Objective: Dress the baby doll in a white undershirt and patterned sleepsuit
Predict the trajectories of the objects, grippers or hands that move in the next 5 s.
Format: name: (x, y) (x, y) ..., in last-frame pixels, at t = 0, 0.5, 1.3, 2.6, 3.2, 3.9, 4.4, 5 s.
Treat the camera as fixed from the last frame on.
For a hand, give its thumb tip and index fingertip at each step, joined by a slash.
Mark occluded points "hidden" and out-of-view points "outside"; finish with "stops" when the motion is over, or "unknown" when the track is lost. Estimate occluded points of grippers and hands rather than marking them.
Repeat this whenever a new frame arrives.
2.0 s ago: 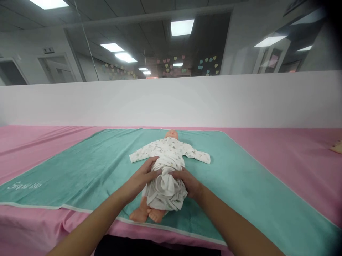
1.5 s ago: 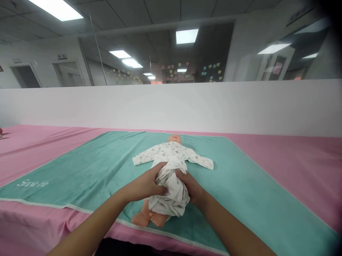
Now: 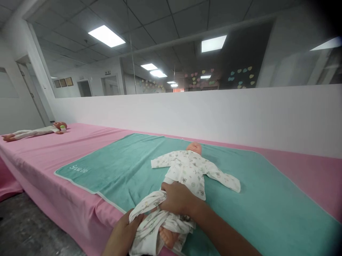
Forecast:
baby doll: (183, 179) (184, 178) (183, 168) stops
white patterned baby pants: (155, 222) (156, 214) (164, 206) (171, 208) (170, 211) (175, 203) (186, 204) (185, 204)
white patterned baby shirt: (188, 168) (188, 168) (188, 168) (183, 159) (177, 154) stops
left hand: (141, 209)/(145, 213) (149, 209)/(153, 205) (151, 183)/(156, 186) (153, 159)/(153, 155) (160, 189)/(164, 192) (173, 174)/(170, 178) (176, 183)/(177, 176) (179, 179)/(174, 186)
right hand: (161, 207)/(165, 196) (163, 203)/(168, 202) (169, 205)/(164, 188) (202, 167)/(204, 165) (186, 172)/(186, 175) (182, 178)/(187, 179) (191, 178)/(197, 179) (185, 175)/(190, 173)

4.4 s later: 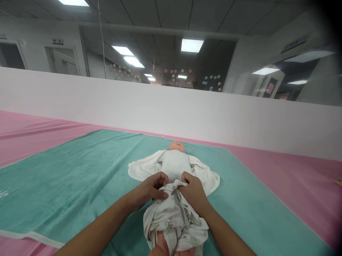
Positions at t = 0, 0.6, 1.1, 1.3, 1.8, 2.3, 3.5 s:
white patterned baby pants: (174, 215) (175, 217) (175, 222) (174, 222) (175, 214) (175, 205) (175, 187)
left hand: (168, 197)/(167, 187) (171, 192)/(164, 201) (169, 195)/(170, 196) (169, 198)/(165, 198) (161, 186)/(161, 186) (166, 180)/(167, 165) (170, 152)/(169, 154)
right hand: (181, 186)/(189, 186) (179, 187)/(182, 181) (180, 194)/(176, 186) (183, 189)/(178, 184) (185, 180)/(185, 164) (185, 174)/(182, 168) (182, 155)/(183, 158)

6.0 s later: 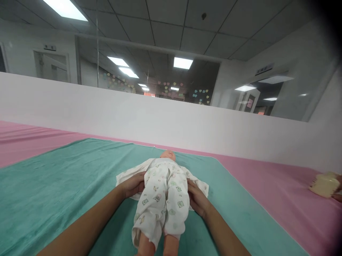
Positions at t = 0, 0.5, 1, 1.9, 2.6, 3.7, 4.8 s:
white patterned baby pants: (164, 196) (162, 199) (162, 202) (162, 207) (162, 201) (160, 204) (164, 203)
left hand: (151, 178)/(156, 175) (155, 178)/(158, 176) (158, 177)/(158, 176) (154, 174)/(150, 176) (154, 162)/(151, 168) (157, 166)/(156, 171) (149, 169)/(149, 171)
right hand: (184, 184)/(180, 178) (180, 183)/(177, 181) (180, 180)/(176, 179) (182, 182)/(179, 181) (181, 171)/(179, 175) (180, 173)/(179, 178) (181, 182)/(179, 183)

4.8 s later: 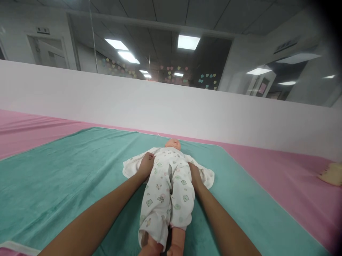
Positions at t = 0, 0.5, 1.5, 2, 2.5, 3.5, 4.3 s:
left hand: (155, 157)/(155, 158) (160, 167)/(157, 164) (163, 163)/(164, 161) (163, 165)/(163, 162) (159, 163)/(156, 159) (152, 194)/(148, 198) (156, 231)/(153, 228)
right hand: (186, 168)/(184, 170) (183, 170)/(181, 171) (183, 165)/(180, 162) (180, 168)/(179, 168) unknown

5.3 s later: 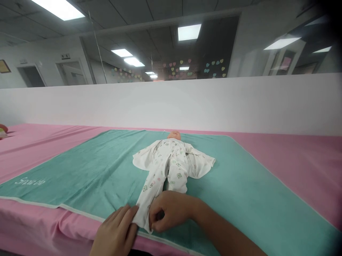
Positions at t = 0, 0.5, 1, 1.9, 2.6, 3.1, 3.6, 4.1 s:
white patterned baby pants: (166, 172) (164, 169) (165, 173) (167, 169) (167, 164) (168, 163) (168, 166) (165, 173)
left hand: (134, 222)/(139, 209) (142, 227)/(149, 215) (138, 234)/(149, 230) (166, 198)/(170, 202) (173, 173)/(174, 178) (175, 175)/(174, 176) (168, 186)/(168, 190) (163, 210)/(164, 217)
right hand: (157, 230)/(154, 229) (159, 188)/(157, 191) (181, 160)/(187, 168) (177, 182)/(181, 193) (185, 190)/(185, 185) (177, 188)/(179, 189) (179, 188)/(183, 192) (180, 179)/(180, 185)

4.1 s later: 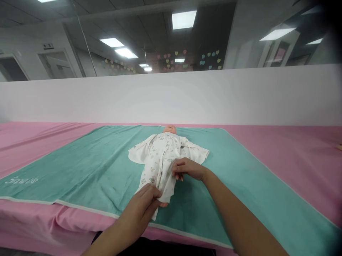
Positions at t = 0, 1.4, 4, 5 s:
white patterned baby pants: (161, 166) (160, 173) (171, 176) (171, 176)
left hand: (158, 199)/(159, 205) (148, 228)/(157, 233) unknown
right hand: (174, 170)/(174, 175) (183, 152)/(184, 152) unknown

